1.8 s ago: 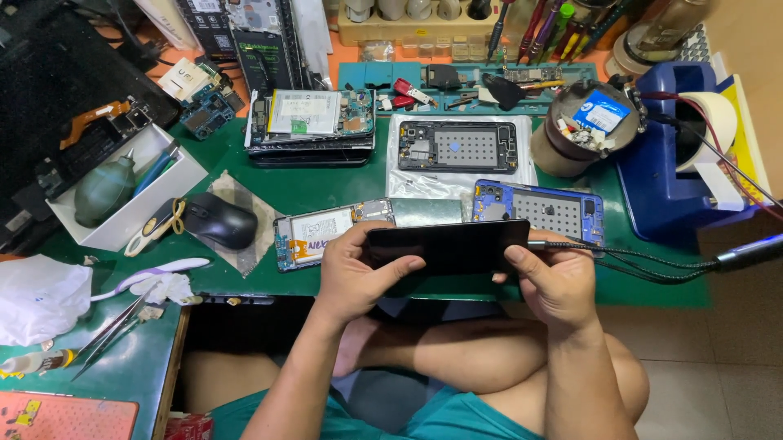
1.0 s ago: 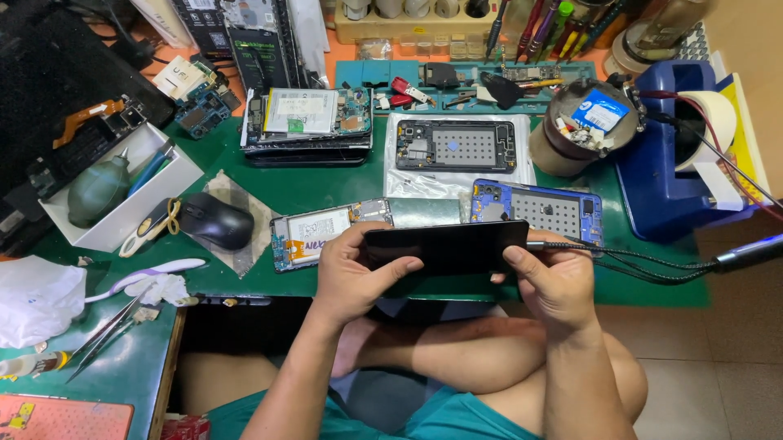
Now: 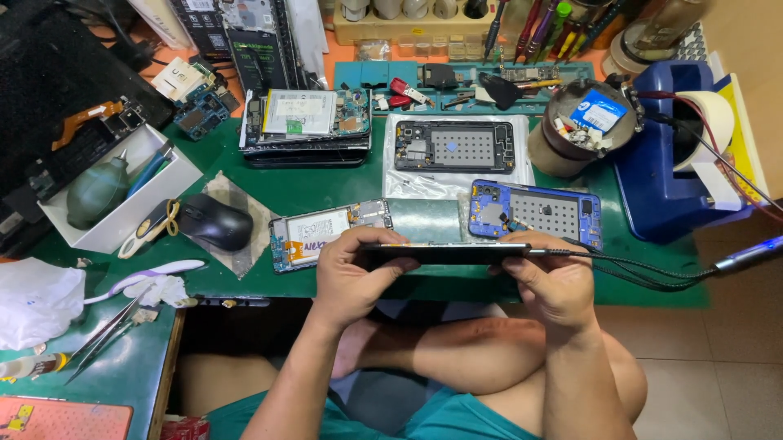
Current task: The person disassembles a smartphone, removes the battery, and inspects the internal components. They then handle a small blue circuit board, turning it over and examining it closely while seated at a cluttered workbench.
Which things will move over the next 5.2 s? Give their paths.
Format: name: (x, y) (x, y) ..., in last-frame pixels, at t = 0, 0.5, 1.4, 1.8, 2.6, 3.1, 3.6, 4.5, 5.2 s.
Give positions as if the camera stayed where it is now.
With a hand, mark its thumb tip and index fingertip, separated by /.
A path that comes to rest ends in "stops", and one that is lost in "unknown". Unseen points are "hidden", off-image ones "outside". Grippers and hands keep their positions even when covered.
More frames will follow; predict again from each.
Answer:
opened smartphone with orange flex cable: (445, 253) (444, 255) (444, 255) (444, 255) (444, 251) (444, 251) (443, 250) (449, 274) (451, 276)
left hand: (413, 261)/(393, 243) (415, 266)/(401, 249) (415, 265)/(402, 244) (415, 266)/(401, 245) (415, 257)/(400, 222) (414, 257)/(399, 223) (415, 260)/(399, 227) (411, 295)/(403, 298) (412, 296)/(404, 302)
right hand: (506, 263)/(510, 251) (508, 263)/(508, 252) (507, 262)/(511, 254) (507, 263)/(510, 256) (506, 253)/(508, 255) (505, 252)/(505, 251) (507, 259)/(507, 256) (532, 272)/(531, 254) (534, 270)/(533, 262)

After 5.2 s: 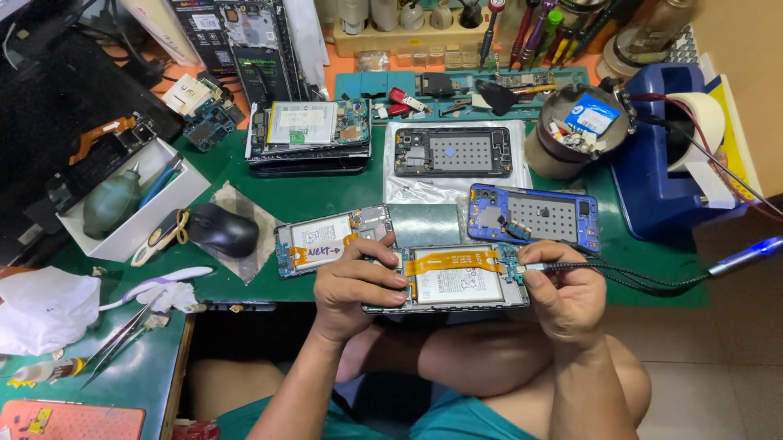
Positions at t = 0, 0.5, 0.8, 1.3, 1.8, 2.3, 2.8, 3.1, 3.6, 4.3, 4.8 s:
opened smartphone with orange flex cable: (448, 277) (447, 277) (448, 276) (448, 322) (400, 327) (375, 361) (409, 374) (411, 376) (410, 386) (413, 385) (404, 360)
black braided charging cable: (648, 280) (665, 277) (669, 293) hidden hidden hidden hidden hidden hidden hidden hidden
small blue circuit board: hidden hidden hidden hidden (338, 326) (302, 368) (385, 359) (396, 363) (387, 359) (394, 360) (398, 354)
left hand: (410, 297)/(402, 303) (410, 295)/(401, 303) (398, 293)/(400, 301) (389, 353)/(396, 366) (293, 364)/(293, 309) (258, 410)/(260, 337) (384, 391)/(411, 351) (394, 395)/(411, 340) (388, 400)/(411, 352) (421, 408)/(427, 362) (404, 392)/(392, 336)
right hand: (530, 270)/(529, 262) (569, 263)/(563, 262) outside (544, 296)/(505, 264) (428, 382)/(410, 326) (379, 432)/(376, 402) outside outside outside (447, 380)/(443, 372) (407, 369)/(414, 339)

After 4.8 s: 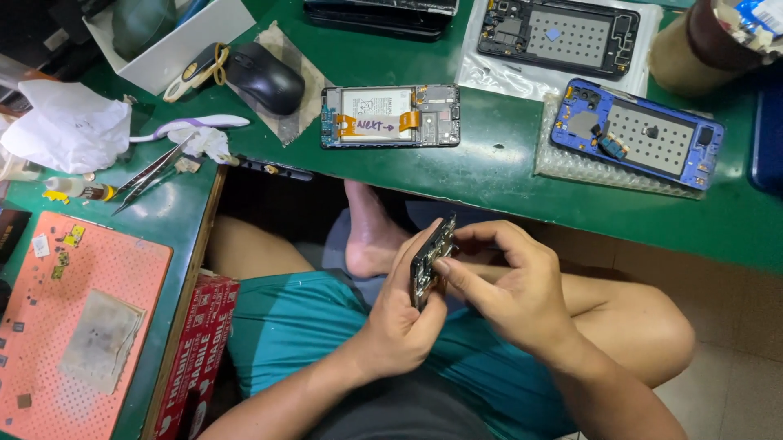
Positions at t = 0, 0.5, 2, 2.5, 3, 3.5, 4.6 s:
opened smartphone with orange flex cable: (428, 265) (434, 283) (614, 153) (607, 144) (607, 144) hidden hidden
small blue circuit board: (437, 248) (443, 249) (626, 191) (547, 192) (273, 215) (234, 202) (232, 206)
left hand: (435, 287)/(436, 227) (459, 292)/(475, 257) (636, 166)/(718, 96) (537, 146)/(570, 90) (254, 217)/(277, 183) (216, 221)/(196, 183) (231, 231)/(205, 189)
right hand: (443, 265)/(457, 237) (471, 264)/(488, 241) (649, 246)/(663, 227) (569, 228)/(585, 212) (300, 228)/(298, 218) (271, 201)/(254, 168) (267, 221)/(249, 171)

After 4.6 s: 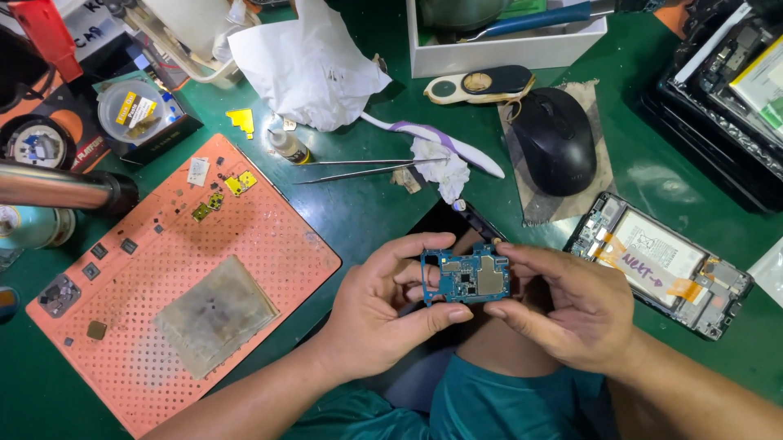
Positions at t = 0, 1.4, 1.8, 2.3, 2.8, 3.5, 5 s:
small blue circuit board: (467, 276) (479, 292) (476, 295) (461, 295) (466, 302) (454, 306) (483, 296)
left hand: (464, 314)/(450, 242) (466, 324)/(440, 307) (470, 332)/(442, 312) (448, 299)/(448, 285) (448, 298)/(465, 283) (424, 275)/(463, 280) (475, 343)/(469, 264)
right hand: (491, 311)/(509, 249) (523, 280)/(516, 302) (518, 282)/(518, 312) (493, 330)/(522, 303) (474, 349)/(483, 247) (476, 356)/(486, 257) (484, 332)/(512, 249)

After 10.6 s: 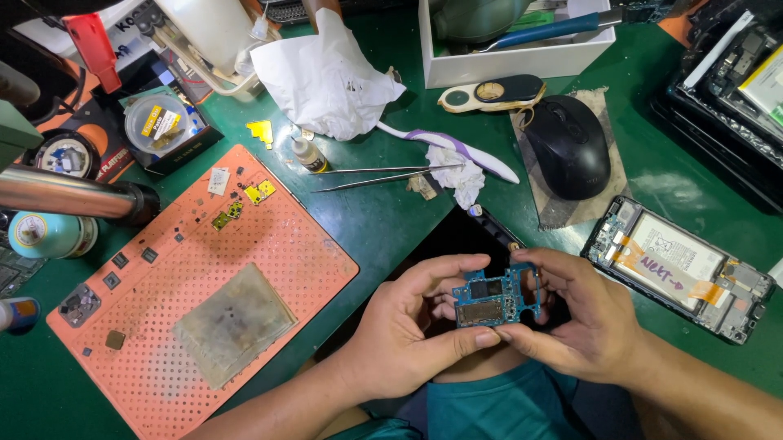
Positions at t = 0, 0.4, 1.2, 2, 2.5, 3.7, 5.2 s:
right hand: (504, 332)/(525, 254) (505, 334)/(524, 253) (504, 331)/(520, 252) (535, 171)/(568, 109) (552, 166)/(561, 121) (547, 165)/(553, 126) (546, 166)/(569, 117)

